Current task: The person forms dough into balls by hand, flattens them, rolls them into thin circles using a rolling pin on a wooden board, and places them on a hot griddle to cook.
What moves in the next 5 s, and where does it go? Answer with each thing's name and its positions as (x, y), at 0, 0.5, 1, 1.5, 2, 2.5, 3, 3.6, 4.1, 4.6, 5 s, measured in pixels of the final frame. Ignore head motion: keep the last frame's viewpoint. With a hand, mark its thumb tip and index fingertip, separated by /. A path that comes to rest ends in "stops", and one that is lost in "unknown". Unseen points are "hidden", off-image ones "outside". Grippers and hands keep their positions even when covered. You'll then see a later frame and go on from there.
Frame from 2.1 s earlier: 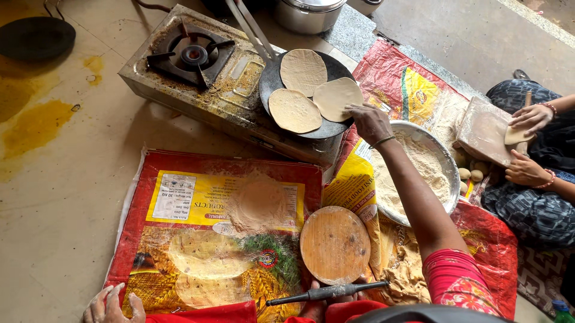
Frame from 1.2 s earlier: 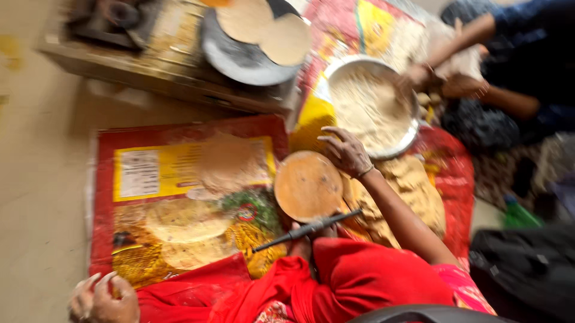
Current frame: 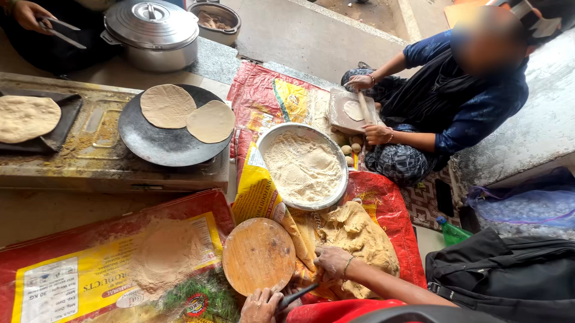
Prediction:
dark rolling pin: (284, 301) (255, 315) (243, 315) stops
small dough ball: hidden (333, 272) (326, 259) (213, 296) (220, 309) (221, 312) (216, 320) outside (196, 290) (222, 277) (248, 264)
speckled half-cooked flatbread: (168, 106) (168, 106) (168, 106) (168, 106) (168, 106) (160, 113) (148, 94) (154, 120) stops
left hand: (274, 310)/(281, 291) outside/(281, 308) (276, 305)/(275, 296) (198, 276)/(216, 264) (214, 288)/(220, 277) (212, 297)/(215, 289) (211, 297)/(220, 295) (210, 303)/(212, 294) (164, 275)/(197, 256) (231, 248)/(238, 215) (246, 239)/(259, 215)
right hand: (327, 278)/(323, 268) (332, 286)/(333, 276) (330, 266)/(323, 259) outside/(207, 294) (201, 175)/(199, 170) (163, 98)/(155, 83) (158, 79)/(159, 76) (178, 128)/(175, 128) (160, 270)/(128, 240) (248, 241)/(216, 219) (288, 252)/(250, 221)

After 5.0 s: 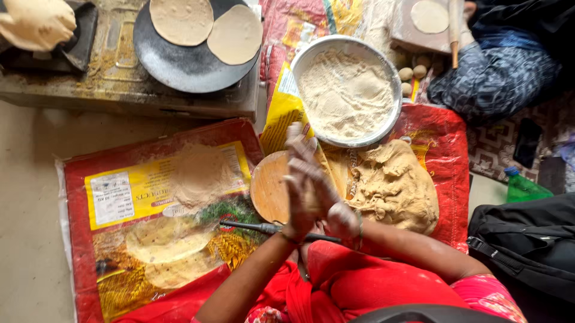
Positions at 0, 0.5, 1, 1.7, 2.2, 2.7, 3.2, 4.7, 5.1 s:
small dough ball: (297, 204) (340, 199) (323, 196) (272, 195) (247, 194) (265, 201) hidden (345, 107) (331, 137)
left hand: (288, 178)/(304, 149) (323, 219)/(325, 135) (290, 184)/(306, 138) (261, 168)/(276, 181) (223, 181)/(230, 178) (249, 183)/(253, 199) (271, 239)/(251, 189) (249, 217)/(245, 212) (254, 227)/(243, 239)
right hand: (335, 208)/(294, 163) (360, 169)/(350, 118) (338, 171)/(324, 123) (296, 204)/(297, 193) (337, 204)/(347, 194) (351, 213)/(351, 202) (266, 240)/(244, 196) (333, 112)/(339, 91) (313, 140)/(312, 128)

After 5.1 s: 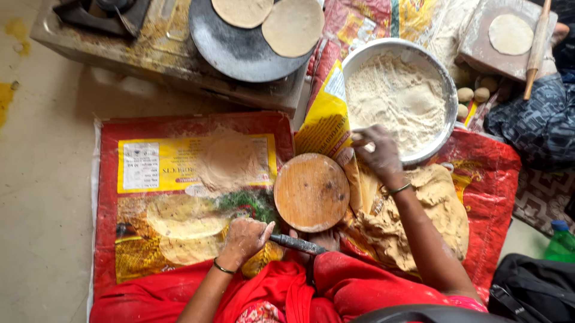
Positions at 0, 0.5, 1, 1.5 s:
dark rolling pin: (296, 244) (299, 251) (301, 209) (302, 178)
small dough ball: (367, 145) (310, 184) (309, 179) (309, 179)
left hand: (274, 226)/(260, 235) (278, 237)/(268, 247) (271, 200)/(263, 219) (271, 171)/(262, 180)
right hand: (351, 147)/(352, 135) (305, 212)/(303, 188) (320, 182)/(318, 172) (336, 168)/(334, 146)

